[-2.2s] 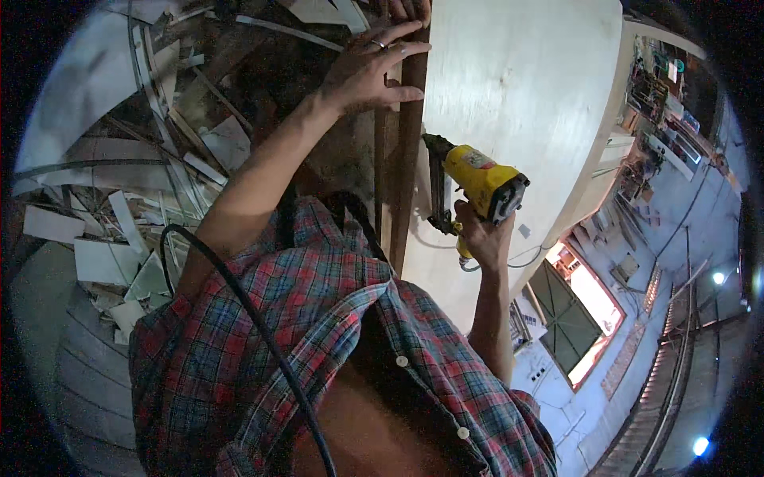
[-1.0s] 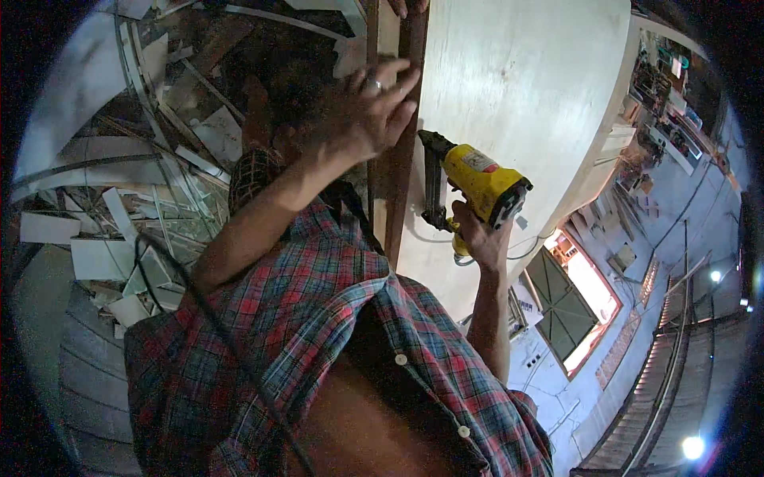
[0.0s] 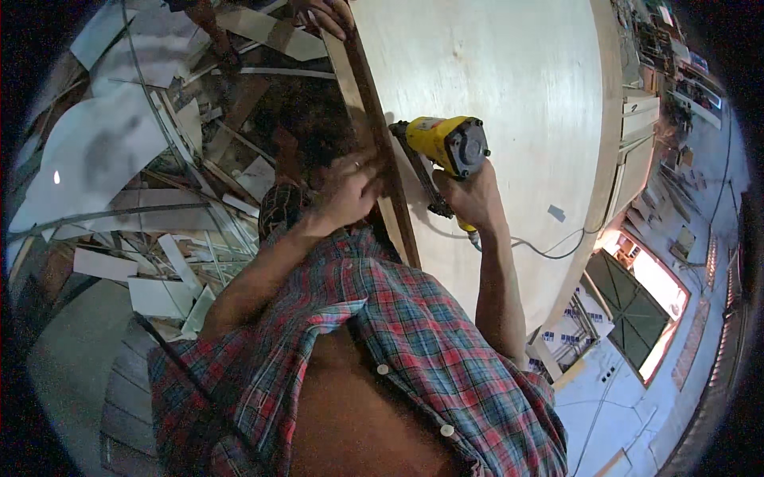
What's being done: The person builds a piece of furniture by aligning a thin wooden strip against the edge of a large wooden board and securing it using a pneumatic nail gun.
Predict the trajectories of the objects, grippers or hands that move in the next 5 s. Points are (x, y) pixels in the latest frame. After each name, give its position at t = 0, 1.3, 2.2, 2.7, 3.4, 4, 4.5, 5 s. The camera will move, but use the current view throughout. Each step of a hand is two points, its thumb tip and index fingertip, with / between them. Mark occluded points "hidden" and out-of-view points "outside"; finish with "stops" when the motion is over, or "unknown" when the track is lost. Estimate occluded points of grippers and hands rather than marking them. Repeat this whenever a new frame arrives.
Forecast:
thin wooden edging strip: (383, 143) (381, 109) (388, 120) (396, 134) (397, 142) (399, 139) (400, 128) (400, 128)
left hand: (377, 175)/(385, 153) (375, 129)/(376, 91) (367, 153)/(385, 117) (398, 194)/(398, 161) (400, 196)/(399, 164) (397, 194)/(399, 163) (353, 176)/(352, 154) (262, 188)/(255, 175)

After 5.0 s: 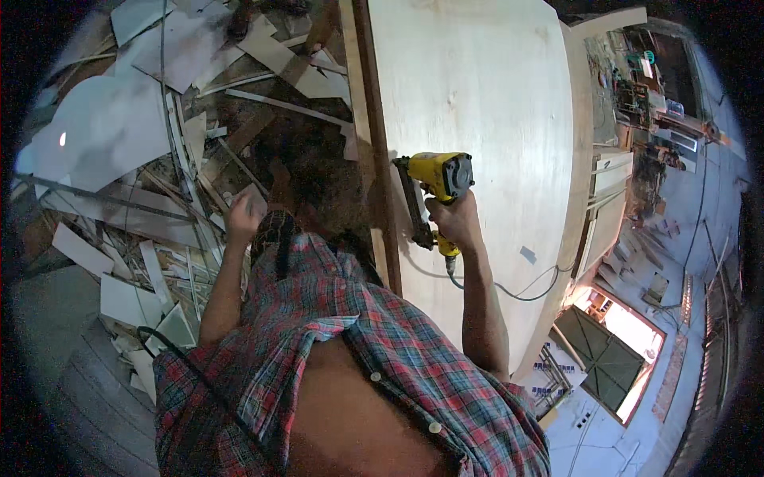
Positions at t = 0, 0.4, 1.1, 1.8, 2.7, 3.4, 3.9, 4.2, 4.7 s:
yellow pneumatic nail gun: (434, 175) (440, 172) (440, 172) (440, 61) (436, 47) (440, 59) (440, 78) (446, 35) outside
thin wooden edging strip: (382, 167) (382, 167) (382, 167) (382, 167) (382, 167) (382, 167) (382, 167) (382, 167) (400, 143)
left hand: (259, 199)/(254, 186) (254, 217)/(249, 207) (235, 180)/(230, 171) (288, 33)/(284, 23) (359, 66)/(368, 46) (362, 61)/(370, 43) (353, 45)/(353, 30) (366, 13)/(361, 3) outside
right hand: (433, 201)/(433, 193) (433, 192)/(435, 182) (432, 191)/(433, 179) (429, 75)/(429, 77) (430, 64)/(428, 60) (429, 73)/(433, 72) (434, 92)/(432, 86) (436, 52)/(436, 49) (426, 7)/(424, 7)

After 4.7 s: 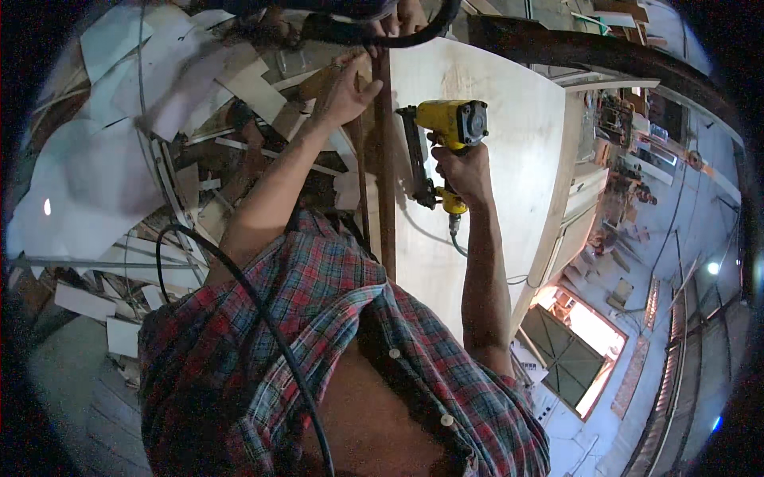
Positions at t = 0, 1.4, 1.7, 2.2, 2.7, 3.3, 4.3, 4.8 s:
yellow pneumatic nail gun: (448, 124) (446, 125) (444, 133) (447, 143) (448, 94) (449, 86) (444, 86) (441, 89)
left hand: (384, 80)/(367, 54) (397, 78)/(366, 43) (402, 77)/(370, 38) (313, 76)/(288, 58) (357, 73)/(337, 54) (381, 90)/(355, 66) (378, 87)/(368, 63) (376, 71)/(374, 64)
right hand: (436, 145)/(433, 136) (433, 147)/(432, 139) (437, 151)/(435, 140) (442, 165)/(439, 158) (444, 118)/(439, 106) (444, 109)/(437, 98) (438, 109)/(433, 98) (438, 116)/(432, 100)

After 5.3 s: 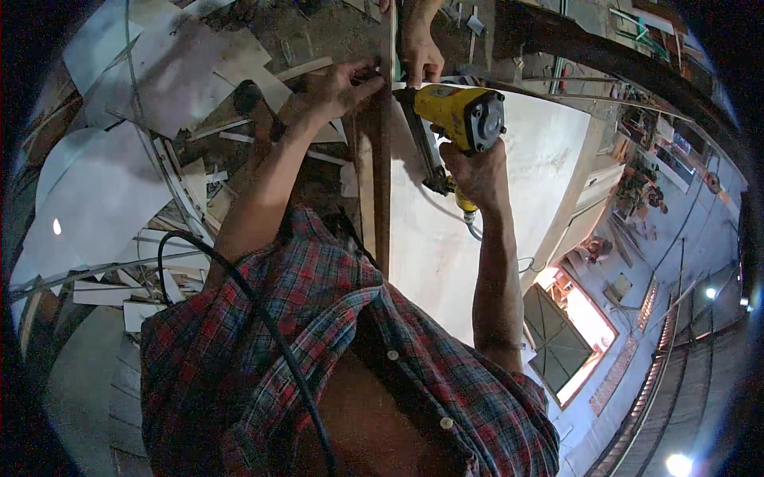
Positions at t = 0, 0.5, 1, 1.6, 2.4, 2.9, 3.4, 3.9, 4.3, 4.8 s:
yellow pneumatic nail gun: (455, 117) (455, 128) (446, 121) (432, 154) (372, 217) (381, 219) (471, 245) (455, 243) (434, 232) (434, 236)
left hand: (382, 77)/(381, 70) (273, 81)/(277, 75) (223, 150)/(237, 148) (245, 112)/(250, 105) (345, 103)/(371, 80) (357, 90)/(366, 64) (392, 262)/(454, 203) (389, 227)/(397, 199) (348, 215)/(352, 194) (354, 170)/(352, 154)
right hand: (448, 145)/(444, 124) (452, 152)/(451, 135) (441, 147)/(443, 124) (440, 186)/(445, 176) (383, 252)/(413, 242) (383, 253)/(409, 235) (461, 268)/(453, 264) (456, 263)/(447, 258) (434, 237)/(429, 232) (419, 253)/(407, 247)

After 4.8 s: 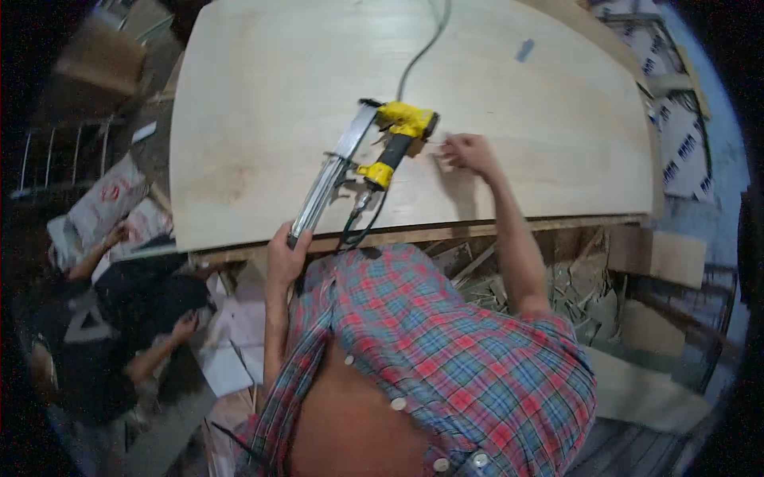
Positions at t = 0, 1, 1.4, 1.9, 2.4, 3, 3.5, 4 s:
yellow pneumatic nail gun: (400, 125) (410, 140) (410, 140) (410, 140) (402, 138) (403, 142) (393, 142) (403, 135)
long silver strip of nails: (524, 51) (524, 51) (542, 17) (501, 33) (393, 142) (319, 143) (335, 136) (352, 133)
left hand: (305, 229)/(297, 226) (260, 256)/(263, 251) (257, 269)/(257, 265) (250, 231)/(239, 223) (328, 197)/(314, 171) (328, 197)/(318, 176) (327, 200)/(317, 178) (317, 214)/(310, 191)
right hand: (446, 133)/(442, 143) (544, 77)/(550, 72) (527, 56)/(537, 62) (498, 82)/(490, 78) (397, 137)/(393, 129) (373, 122)/(375, 118) (395, 117)/(406, 116) (391, 158)/(412, 149)

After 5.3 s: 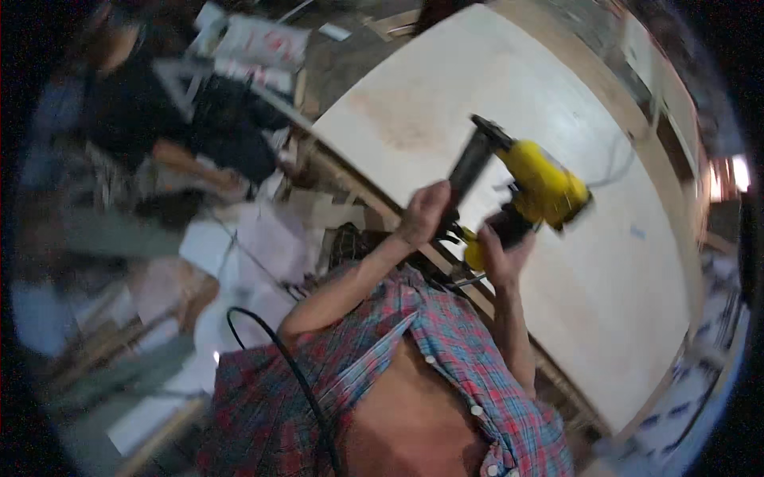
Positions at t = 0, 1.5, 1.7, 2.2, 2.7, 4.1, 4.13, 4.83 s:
yellow pneumatic nail gun: (535, 185) (461, 178) (469, 181) (435, 138) (406, 125) (428, 127) (423, 127) (393, 112)
thin wooden edging strip: (460, 277) (456, 245) (450, 237) (432, 229) (428, 229) (419, 227) stops
left hand: (442, 185)/(448, 183) (358, 150)/(329, 157) (363, 145)/(332, 159) (358, 144)/(342, 155) (365, 152)/(351, 151) (329, 225)/(346, 219) (328, 236)/(344, 231) (351, 274)/(358, 278)
right hand: (481, 222)/(495, 208) (431, 186)/(429, 178) (440, 188)/(436, 179) (398, 145)/(401, 139) (371, 136)/(371, 128) (393, 137)/(389, 129) (391, 139)/(386, 132) (370, 126)/(370, 121)

